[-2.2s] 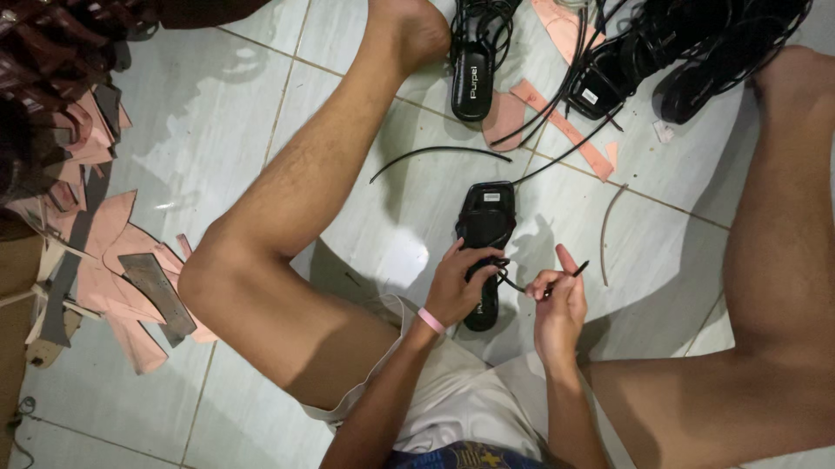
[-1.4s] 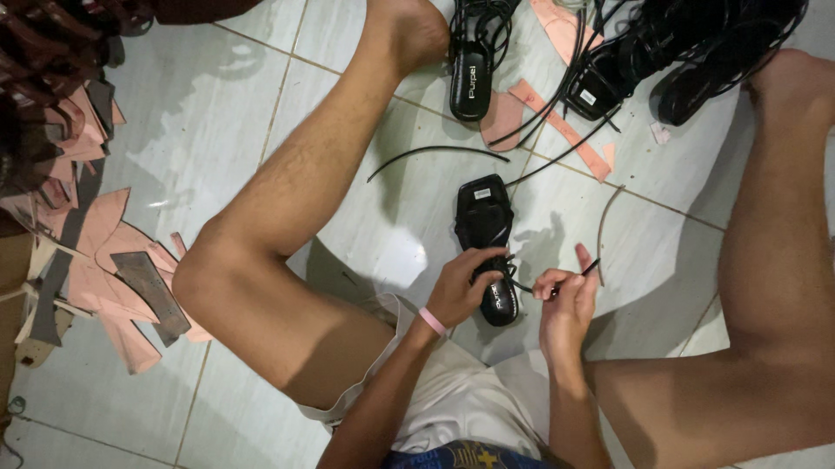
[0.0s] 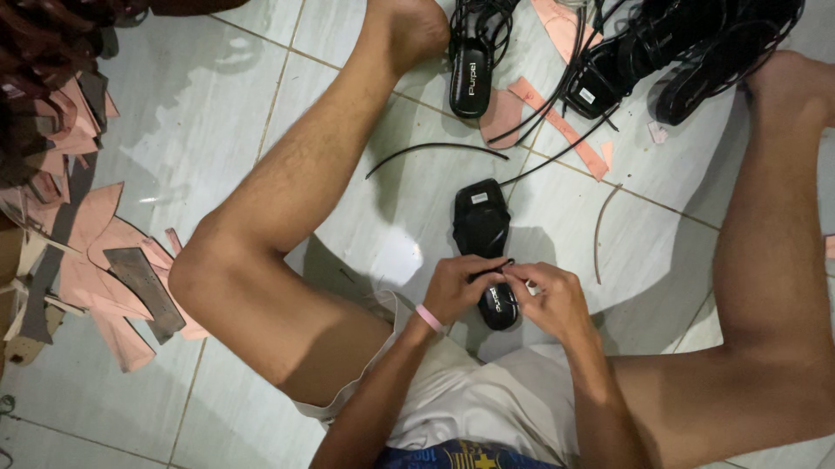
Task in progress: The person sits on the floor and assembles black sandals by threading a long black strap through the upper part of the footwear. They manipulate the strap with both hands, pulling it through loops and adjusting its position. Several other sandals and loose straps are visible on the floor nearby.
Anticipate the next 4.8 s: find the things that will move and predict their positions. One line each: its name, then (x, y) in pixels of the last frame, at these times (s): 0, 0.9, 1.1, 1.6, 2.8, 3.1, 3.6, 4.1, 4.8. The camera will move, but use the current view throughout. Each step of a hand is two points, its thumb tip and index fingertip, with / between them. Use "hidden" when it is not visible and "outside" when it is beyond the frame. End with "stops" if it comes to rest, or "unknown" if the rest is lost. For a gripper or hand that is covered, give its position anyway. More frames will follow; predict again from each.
black strappy sandal: (487, 253) (495, 263) (491, 257) (489, 270) (492, 268) (486, 275) (481, 272) stops
thin black strap: (504, 267) (501, 269) (499, 263) (496, 271) (503, 277) (500, 275) (487, 271) (488, 270) (485, 264)
left hand: (498, 277)/(502, 258) (493, 275)/(489, 262) (490, 268)/(489, 262) (483, 267)/(484, 270) (511, 290)/(507, 270) (504, 281)/(498, 269) (479, 277)/(477, 266) (478, 268)/(478, 265) (453, 282)/(477, 254)
right hand: (512, 275)/(511, 267) (517, 276)/(510, 265) (515, 265)/(510, 259) (503, 278)/(501, 264) (514, 279)/(514, 267) (507, 278)/(513, 273) (499, 279)/(498, 267) (502, 272)/(494, 260) (502, 272)/(494, 257)

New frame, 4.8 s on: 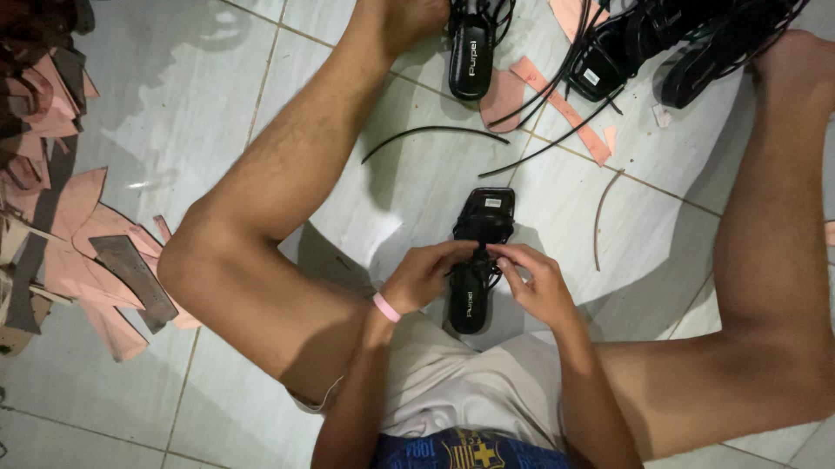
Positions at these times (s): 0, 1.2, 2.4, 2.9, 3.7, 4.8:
black strappy sandal: (478, 259) (481, 259) (486, 255) (487, 259) (490, 244) (490, 245)
thin black strap: (483, 253) (485, 265) (485, 267) (494, 266) (497, 258) (500, 251)
left hand: (449, 271)/(474, 243) (466, 284)/(476, 270) (479, 275)/(483, 270) (482, 270)/(481, 267) (486, 261)/(485, 258) (496, 270)/(499, 236)
right hand: (499, 261)/(492, 245) (491, 274)/(489, 253) (495, 277)/(489, 254) (505, 270)/(508, 260) (507, 266)/(510, 262) (509, 256)/(505, 245)

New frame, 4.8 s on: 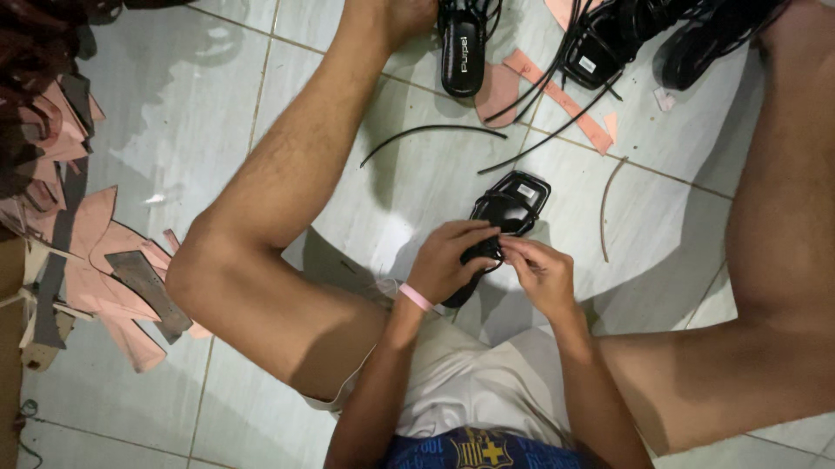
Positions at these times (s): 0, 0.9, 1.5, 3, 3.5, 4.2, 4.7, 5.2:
left hand: (494, 263)/(494, 229) (495, 266)/(490, 245) (488, 262)/(487, 239) (494, 270)/(494, 236) (497, 269)/(490, 241) (501, 269)/(491, 232) (503, 258)/(491, 247) (498, 268)/(487, 255)

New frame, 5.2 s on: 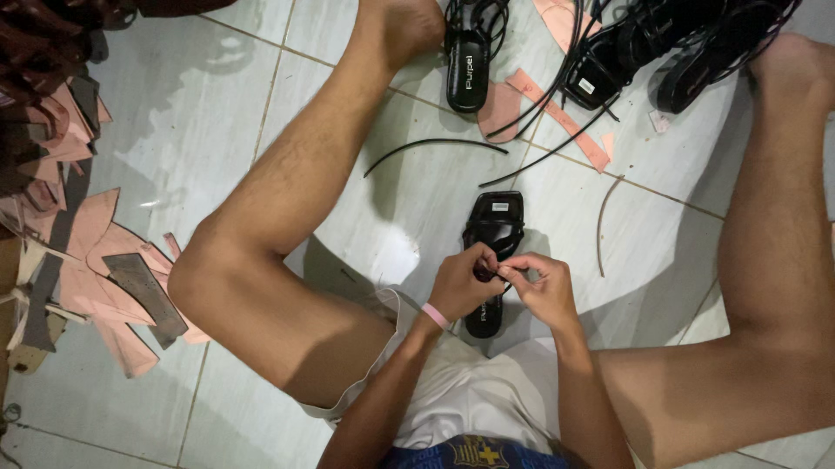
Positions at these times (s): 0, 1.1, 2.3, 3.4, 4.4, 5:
thin black strap: (498, 270) (500, 268) (505, 265) (497, 265) (495, 262) (485, 254)
left hand: (501, 281)/(490, 268) (486, 267)/(485, 267) (506, 268)/(491, 266) (488, 269)/(493, 257) (488, 269)/(487, 255) (481, 255)/(479, 254)
right hand: (503, 269)/(504, 264) (512, 273)/(512, 256) (512, 264)/(512, 259) (492, 279)/(499, 275) (490, 280)/(496, 273) (485, 263)/(492, 248)

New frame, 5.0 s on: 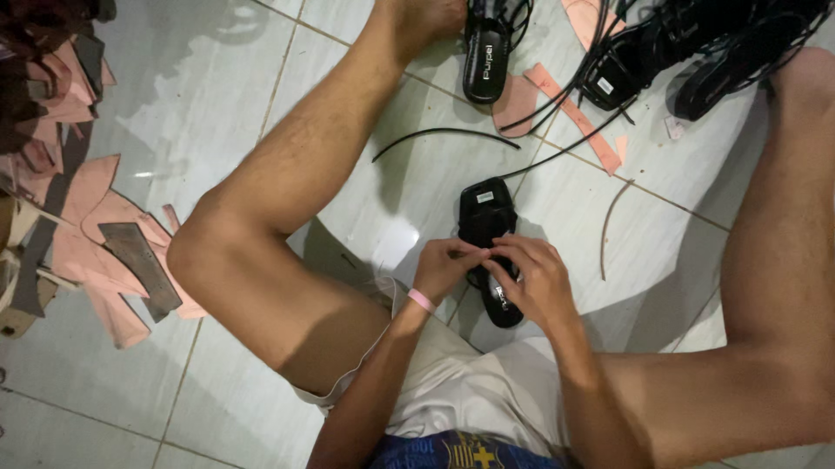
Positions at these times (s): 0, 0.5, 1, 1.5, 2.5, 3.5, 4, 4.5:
left hand: (484, 254)/(481, 253) (484, 253)/(479, 255) (487, 252)/(482, 260) (489, 256)/(483, 258) (491, 250)/(498, 241) (485, 241)/(482, 245) (486, 259)/(466, 227) (494, 262)/(501, 243)
right hand: (488, 263)/(496, 248) (493, 267)/(499, 245) (493, 267)/(496, 250) (499, 275)/(501, 253) (509, 262)/(505, 254) (492, 255)/(497, 247) (514, 266)/(508, 242) (517, 261)/(507, 250)

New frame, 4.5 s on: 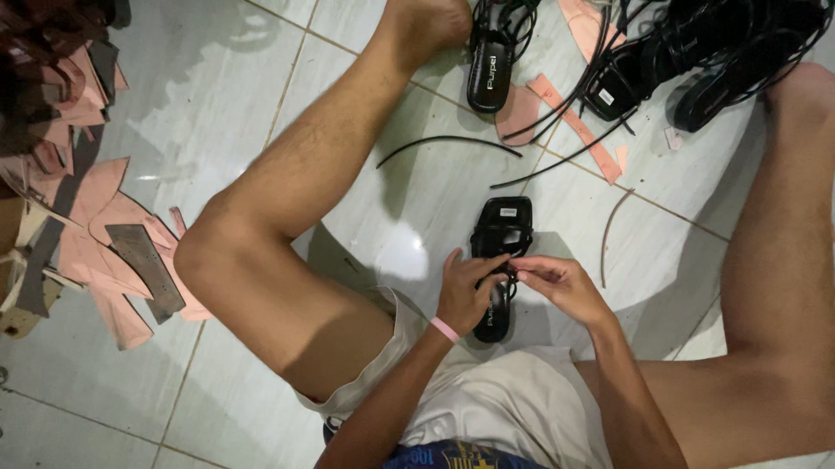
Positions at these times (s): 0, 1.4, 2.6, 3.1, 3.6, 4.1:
black strappy sandal: (498, 268) (495, 286) (498, 282) stops
thin black strap: (508, 268) (504, 284) (500, 294) (497, 278) (498, 278) (504, 280)
left hand: (500, 276)/(507, 257) (515, 287)/(498, 280) (490, 299)/(483, 284) (485, 287)/(483, 281) (481, 286)/(484, 280) (494, 289)/(492, 250)
right hand: (523, 276)/(514, 264) (509, 286)/(505, 286) (508, 305)/(517, 289) (502, 287)/(512, 270) (509, 282)/(514, 273) (504, 286)/(517, 267)

